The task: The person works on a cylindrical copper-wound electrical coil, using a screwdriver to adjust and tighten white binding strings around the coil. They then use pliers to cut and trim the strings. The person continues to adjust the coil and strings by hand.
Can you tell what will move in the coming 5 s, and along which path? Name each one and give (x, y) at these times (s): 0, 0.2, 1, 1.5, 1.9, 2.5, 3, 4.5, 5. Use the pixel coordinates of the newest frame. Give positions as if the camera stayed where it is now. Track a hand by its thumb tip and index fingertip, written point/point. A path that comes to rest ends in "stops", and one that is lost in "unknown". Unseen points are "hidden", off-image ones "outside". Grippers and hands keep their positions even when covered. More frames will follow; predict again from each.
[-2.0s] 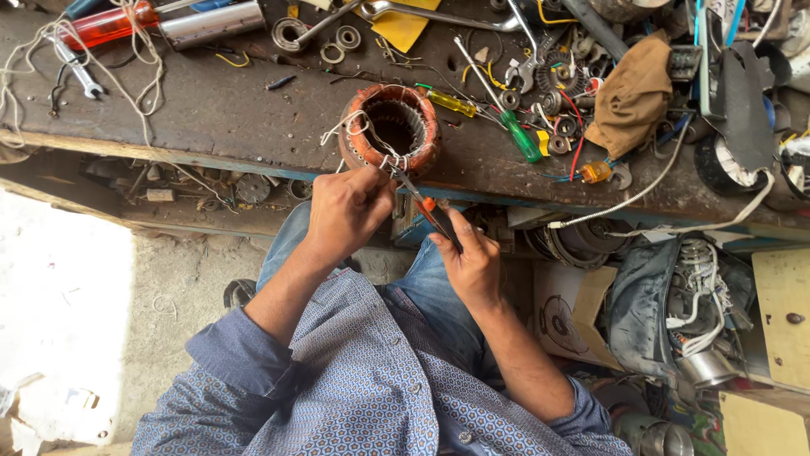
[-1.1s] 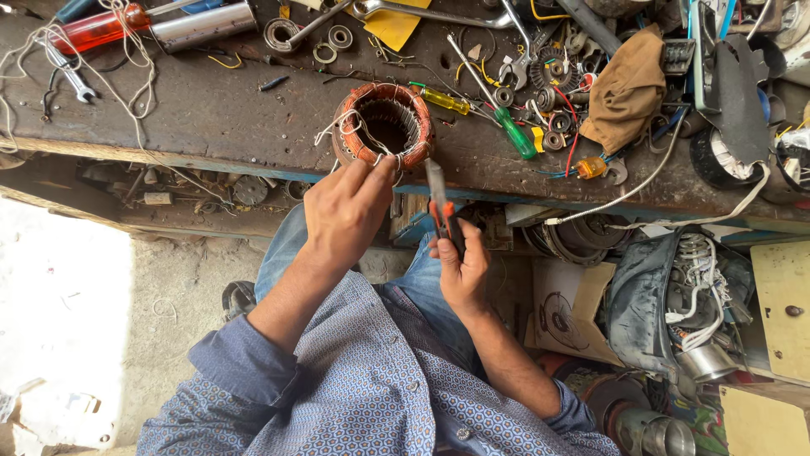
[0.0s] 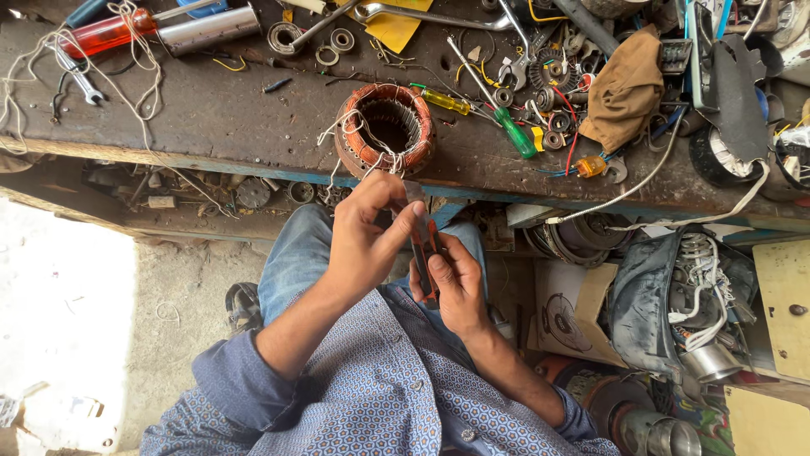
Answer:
orange and black utility knife: (424, 247) (420, 250) (414, 264) (423, 268) (438, 229) (419, 207) (416, 209) (386, 241) (418, 231)
left hand: (419, 208)/(406, 205) (414, 211)/(410, 198) (418, 220)/(422, 204) (420, 234)/(418, 223) (394, 186)/(388, 167) (387, 179)/(382, 170) (382, 182)/(379, 171) (392, 178)/(385, 172) (381, 183)/(378, 171)
right hand: (437, 259)/(419, 243) (433, 259)/(415, 243) (418, 289)/(400, 257) (422, 288)/(412, 258) (432, 258)/(435, 225) (416, 225)/(429, 186) (411, 228)/(427, 191) (388, 229)/(399, 203) unknown

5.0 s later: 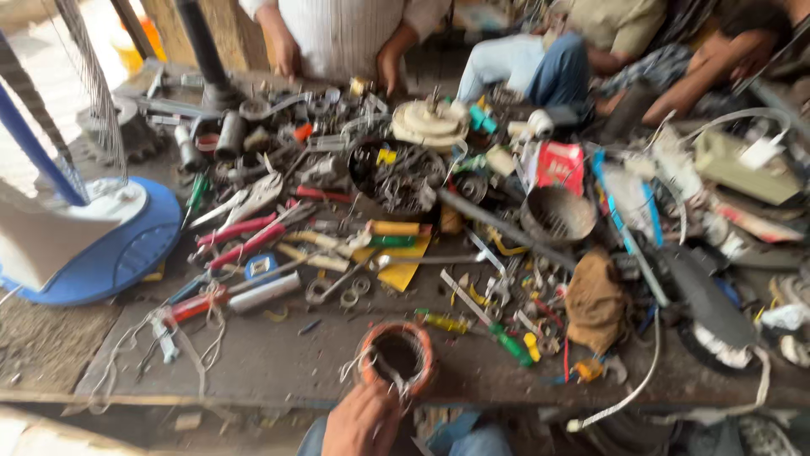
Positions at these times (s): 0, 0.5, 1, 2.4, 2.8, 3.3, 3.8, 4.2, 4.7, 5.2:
orange and black utility knife: (438, 448) (466, 433) (438, 445) (436, 439) (439, 439) (427, 437) (428, 442) (421, 426) (424, 431) (426, 422)

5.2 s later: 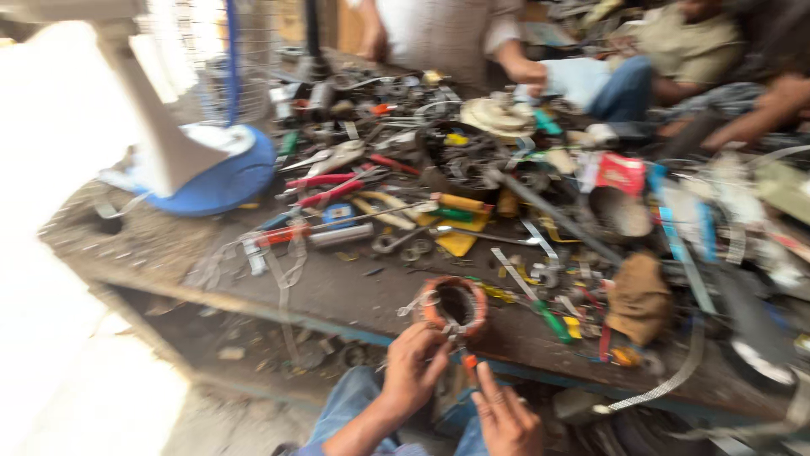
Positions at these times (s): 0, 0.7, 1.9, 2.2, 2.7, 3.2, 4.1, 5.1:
orange and black utility knife: (471, 366) (467, 373) (470, 375) (471, 377) (475, 378) (470, 373) (481, 383) (463, 354)
right hand: (475, 394)/(483, 364) (471, 402)/(479, 372) (470, 401)/(482, 371) (467, 403)/(482, 372) (470, 402)/(486, 372) (472, 397)/(480, 367) (482, 409)/(495, 376) (469, 381)/(478, 350)

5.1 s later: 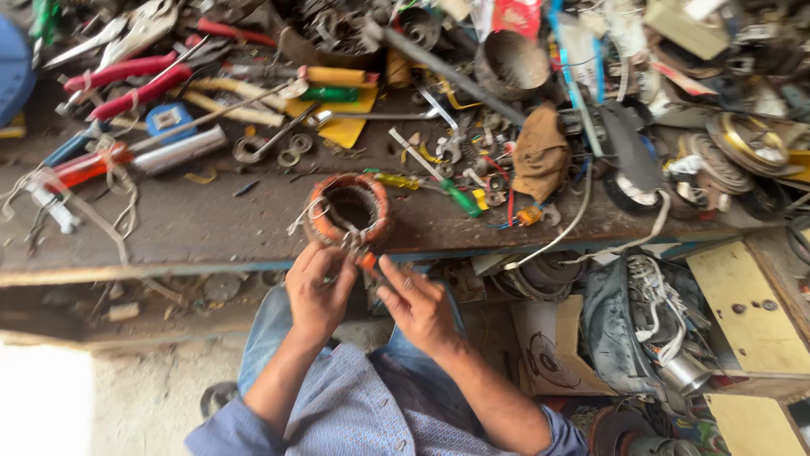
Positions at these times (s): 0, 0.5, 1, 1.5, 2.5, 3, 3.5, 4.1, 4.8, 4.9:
orange and black utility knife: (370, 263) (385, 269) (391, 272) (382, 266) (428, 304) (431, 263) (456, 293) (422, 290) (435, 205) (430, 184)
white binding string: (352, 241) (350, 243) (351, 243) (350, 242) (348, 245) (351, 261) (352, 251) (341, 248) (337, 247) (318, 253)
left hand: (354, 255)/(348, 253) (352, 256)/(345, 255) (351, 257)/(343, 257) (350, 255)/(342, 256) (356, 264)/(338, 260) (347, 238)/(348, 225) (336, 201)/(328, 195) (338, 263)/(329, 264) (304, 298)/(310, 279) (155, 319)/(190, 272)
right hand: (381, 288)/(384, 256) (391, 291)/(390, 261) (402, 296)/(397, 266) (395, 293)/(391, 264) (421, 320)/(436, 287) (424, 285)/(440, 249) (447, 313)/(463, 280) (415, 309)/(428, 272) (441, 230)/(453, 198) (433, 208)/(444, 175)

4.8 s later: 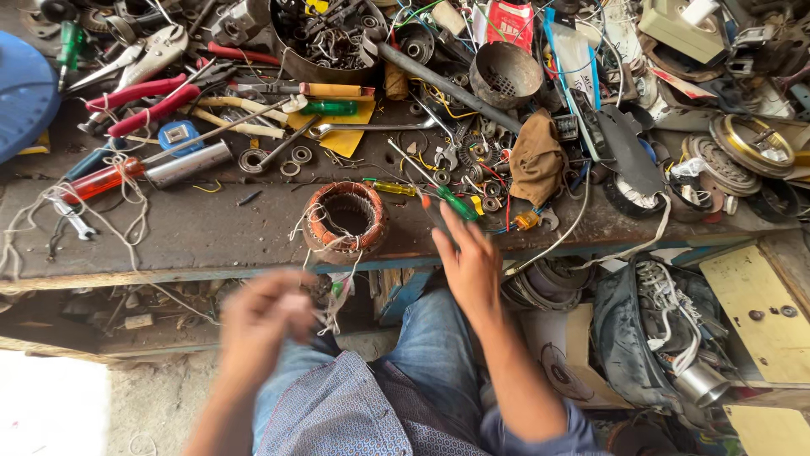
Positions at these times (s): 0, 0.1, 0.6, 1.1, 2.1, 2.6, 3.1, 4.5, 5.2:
orange and black utility knife: (430, 210) (425, 190) stops
white binding string: (332, 250) (310, 254) (292, 266) (288, 279) (242, 275) (243, 273) (274, 272) (284, 264) (361, 257)
left hand: (299, 299)/(305, 281) (155, 314)/(189, 271) (228, 301)/(211, 283) (293, 298)/(282, 280) (345, 228)/(342, 222) (351, 194)/(346, 189) (358, 257)/(351, 249) (362, 258)/(351, 250) (389, 293)/(376, 278)
right hand: (436, 234)/(446, 202) (427, 213)/(437, 181) (357, 249)/(360, 239) (347, 271)/(348, 266) (384, 350)/(385, 345) (357, 354)/(359, 347) (387, 307)/(389, 302) (376, 342)/(377, 337) (380, 329)/(378, 322)

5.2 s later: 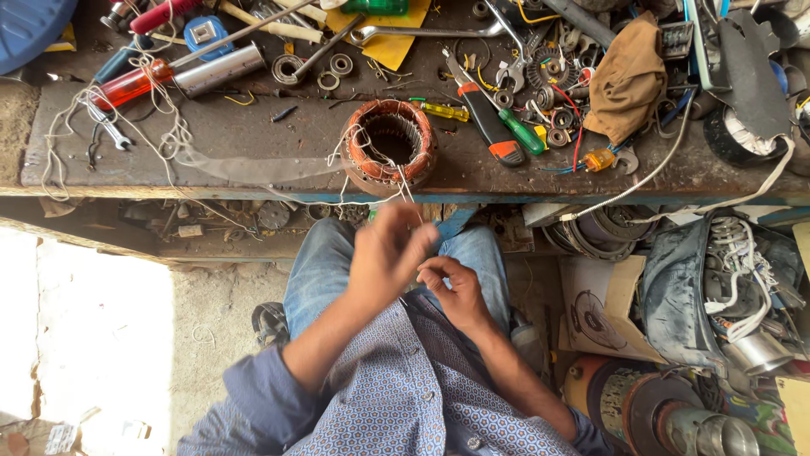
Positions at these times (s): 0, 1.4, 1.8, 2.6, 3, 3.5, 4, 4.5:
white binding string: (402, 190) (365, 200) (349, 244) (358, 201) (345, 197) (346, 196) (349, 197) (365, 209)
left hand: (431, 233)/(418, 215) (347, 339)/(359, 251) outside/(116, 395) (247, 135)/(233, 121) (268, 127)/(255, 124) (270, 124)/(257, 126) stops
right hand: (417, 267)/(415, 259) (587, 299)/(564, 294) (404, 224)/(410, 206) (402, 188)/(403, 185) (396, 173)/(399, 171) (367, 239)/(383, 243) (388, 191)/(390, 188) (462, 244)/(458, 229)

